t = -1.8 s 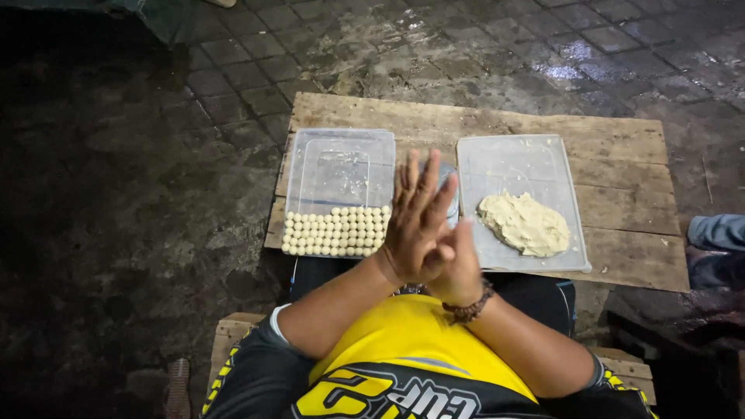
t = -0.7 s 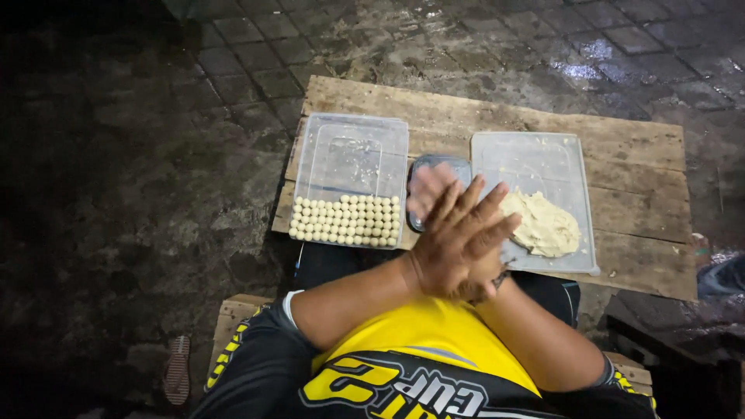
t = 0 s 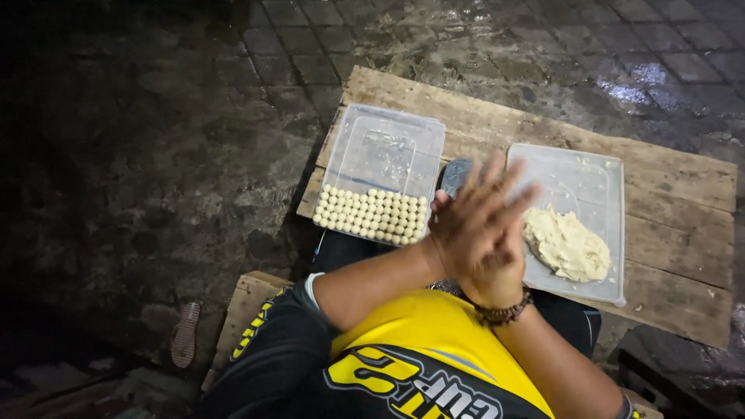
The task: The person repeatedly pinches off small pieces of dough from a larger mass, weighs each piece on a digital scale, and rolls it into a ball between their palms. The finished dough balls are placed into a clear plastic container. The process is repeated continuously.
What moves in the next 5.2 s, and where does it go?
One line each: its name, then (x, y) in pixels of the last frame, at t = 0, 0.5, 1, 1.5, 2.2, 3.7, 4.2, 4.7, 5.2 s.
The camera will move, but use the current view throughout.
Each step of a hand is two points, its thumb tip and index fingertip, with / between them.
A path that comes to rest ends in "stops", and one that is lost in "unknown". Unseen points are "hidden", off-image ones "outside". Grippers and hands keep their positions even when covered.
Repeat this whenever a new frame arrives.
small pale dough ball: hidden hidden hidden hidden (447, 205) (364, 191) stops
left hand: (525, 279)/(539, 190) (538, 312)/(552, 209) (523, 272)/(529, 185) (507, 260)/(515, 187) (443, 205)/(443, 204) (418, 235)/(420, 231) (424, 256)/(425, 249) (425, 259)/(427, 254) (424, 261)/(427, 255)
right hand: (538, 262)/(532, 198) (559, 233)/(521, 181) (543, 203)/(487, 170) (515, 264)/(522, 203) (506, 202)/(480, 192) (533, 238)/(538, 241) (544, 241)/(544, 230) (532, 245)/(536, 239) (536, 223)/(535, 219)

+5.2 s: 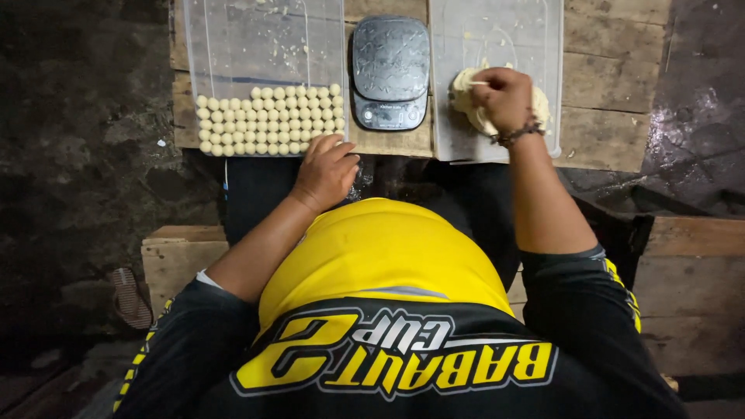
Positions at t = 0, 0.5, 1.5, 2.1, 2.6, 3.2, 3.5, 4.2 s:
small pale dough ball: (475, 83) (401, 69) (394, 65) (394, 65) (394, 65) (396, 63) (363, 85) hidden
left hand: (356, 167)/(357, 160) (350, 168)/(354, 159) (355, 166)/(357, 159) (354, 166)/(356, 160) (354, 167)/(356, 160) (352, 164)/(353, 157) (332, 116)/(338, 107) (375, 83)/(387, 48)
right hand: (474, 90)/(471, 85) (409, 64)/(401, 73) (438, 129)/(443, 135) (479, 100)/(483, 96) (464, 105)/(475, 101) (392, 77)/(391, 74) (369, 86)/(370, 78) (413, 70)/(396, 24)

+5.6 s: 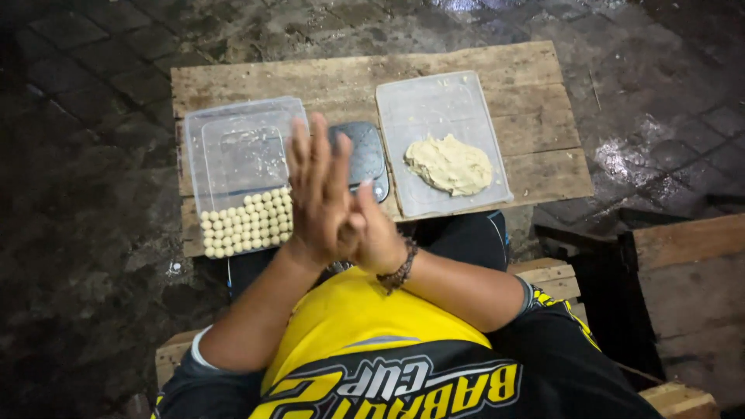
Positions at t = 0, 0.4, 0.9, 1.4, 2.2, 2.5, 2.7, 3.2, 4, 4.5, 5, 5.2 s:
small pale dough ball: hidden hidden hidden hidden (347, 178) (351, 192) (335, 191) (238, 190) (239, 197) stops
left hand: (369, 230)/(363, 150) (385, 230)/(366, 144) (378, 221)/(374, 139) (399, 224)/(379, 154) (363, 188)/(351, 168) (359, 198)/(352, 189) (334, 192)/(327, 185) (244, 194)/(239, 187) (247, 203)/(243, 195) (313, 284)/(319, 286) (296, 291)/(313, 294) (295, 289)/(313, 287)
right hand: (361, 204)/(358, 182) (416, 143)/(349, 120) (414, 155)/(350, 129) (407, 167)/(363, 136) (351, 164)/(332, 156) (367, 163)/(338, 164) (368, 160)/(338, 163) (395, 176)/(383, 178) (415, 176)/(410, 176) (458, 184)/(463, 180) (437, 186)/(441, 183) (435, 185)/(438, 185)

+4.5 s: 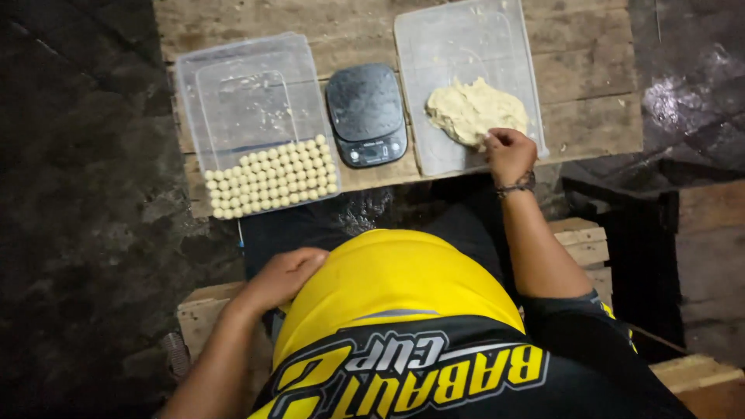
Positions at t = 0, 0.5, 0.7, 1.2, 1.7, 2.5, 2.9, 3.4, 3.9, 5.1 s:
small pale dough piece: hidden hidden hidden (463, 127) (403, 106) (367, 108) (367, 108) (367, 108) hidden hidden
left hand: (323, 254)/(330, 253) (305, 263)/(323, 262) (304, 261)/(323, 255) (299, 266)/(316, 257) (298, 260)/(301, 251) (289, 282)/(289, 268) (290, 280)/(289, 266) (291, 280)/(290, 267) (291, 280)/(286, 266) (402, 209)/(400, 123)
right hand: (485, 135)/(490, 130) (460, 138)/(464, 134) (457, 137)/(460, 137) (460, 127)/(464, 125) (404, 112)/(403, 107) (420, 104)/(417, 93) (456, 121)/(453, 122) (438, 118)/(438, 119) (365, 111)/(372, 111) (426, 133)/(361, 109)

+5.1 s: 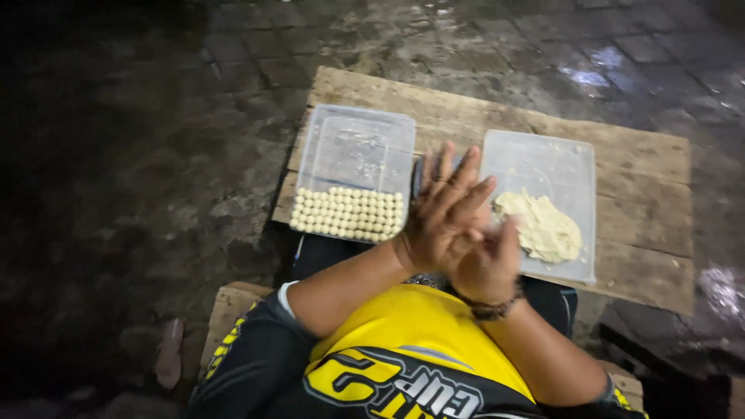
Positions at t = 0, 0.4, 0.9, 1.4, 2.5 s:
left hand: (482, 251)/(502, 190) (501, 267)/(521, 208) (489, 256)/(508, 191) (502, 289)/(521, 214) (494, 266)/(509, 195)
right hand: (510, 208)/(468, 176) (539, 255)/(535, 189) (543, 239)/(516, 174) (541, 214)/(488, 160) (525, 198)/(468, 160)

